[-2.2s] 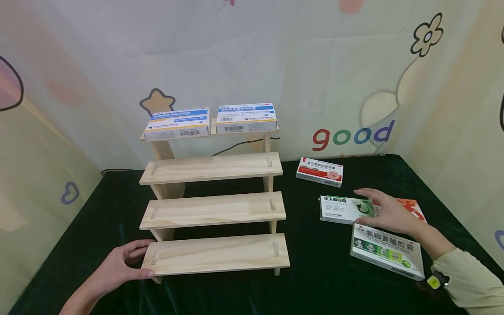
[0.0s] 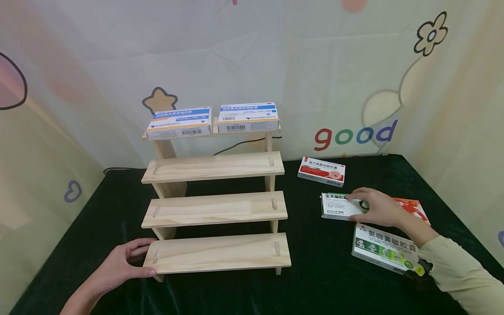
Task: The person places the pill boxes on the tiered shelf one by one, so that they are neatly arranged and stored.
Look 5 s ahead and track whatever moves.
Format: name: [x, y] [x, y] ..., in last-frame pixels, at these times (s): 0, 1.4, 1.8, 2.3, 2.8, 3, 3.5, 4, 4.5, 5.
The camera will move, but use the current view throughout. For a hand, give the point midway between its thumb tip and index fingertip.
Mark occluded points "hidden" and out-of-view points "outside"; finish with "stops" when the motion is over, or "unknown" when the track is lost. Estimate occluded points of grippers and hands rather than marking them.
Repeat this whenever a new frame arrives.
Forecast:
white pill box with green ring logo: [348, 207] [342, 174] [338, 168] [330, 161] [321, 157] [318, 157] [305, 159] [285, 161] [268, 163] [252, 165]
right hand: [343, 204] [340, 175] [337, 169] [331, 162] [322, 159] [319, 159] [307, 160] [288, 162] [271, 163] [254, 165]

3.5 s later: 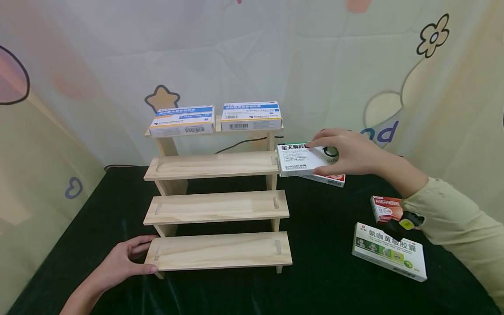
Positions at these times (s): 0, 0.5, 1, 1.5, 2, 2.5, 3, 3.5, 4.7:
white pill box with green ring logo: [308, 158] [288, 161] [271, 162] [254, 163] [234, 165] [218, 166] [200, 168] [190, 167] [180, 166]
right hand: [309, 160] [291, 161] [274, 162] [257, 164] [238, 165] [224, 166] [208, 168] [200, 168] [188, 166]

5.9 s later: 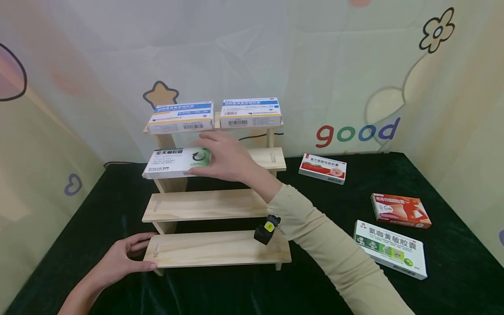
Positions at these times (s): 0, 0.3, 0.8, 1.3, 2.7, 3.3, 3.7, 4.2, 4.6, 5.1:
right hand: [199, 159] [208, 160] [229, 162] [251, 164] [343, 187] [368, 209] [383, 230] [388, 243] stops

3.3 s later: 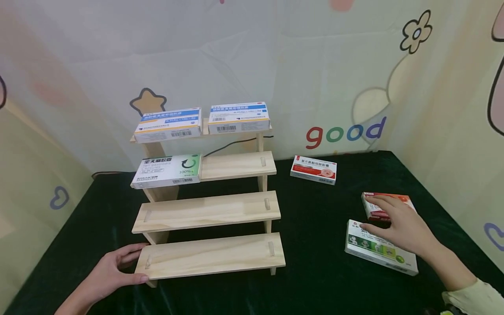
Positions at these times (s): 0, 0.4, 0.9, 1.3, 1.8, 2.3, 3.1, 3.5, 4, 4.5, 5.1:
white pill box with green picture stripe: [381, 248] [381, 248] [383, 248] [382, 248] [382, 249] [377, 243] [350, 213] [340, 199] [327, 183] [304, 171] [267, 168]
right hand: [359, 208] [374, 228] [380, 240] [380, 242] [378, 241] [374, 234] [350, 207] [344, 195] [334, 180] [313, 170] [279, 167]

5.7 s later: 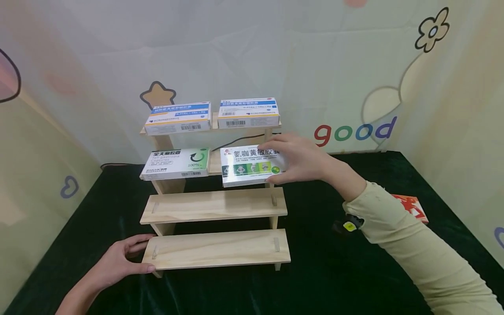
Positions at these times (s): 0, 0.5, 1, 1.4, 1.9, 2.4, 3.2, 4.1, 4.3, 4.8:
white pill box with green picture stripe: [254, 165] [249, 164] [246, 161] stops
right hand: [265, 166] [259, 164] [257, 163] [258, 163] [257, 162] [256, 161] [254, 161] [276, 157] [283, 156] [303, 153]

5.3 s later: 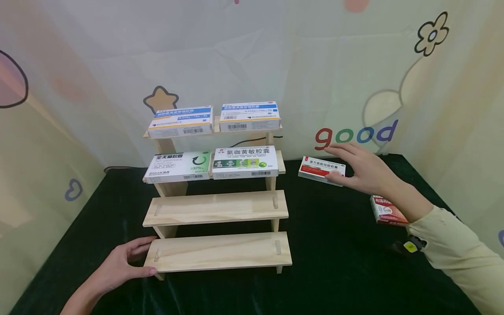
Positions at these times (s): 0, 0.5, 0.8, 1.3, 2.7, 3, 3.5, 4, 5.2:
red-orange pill box: [389, 212] [389, 212] [389, 212] [389, 212] [399, 211] [399, 211] [401, 214] [400, 214] [381, 208]
right hand: [324, 164] [349, 170] [362, 175] [375, 186] [395, 207] [396, 209] [397, 212] [396, 211] [377, 204]

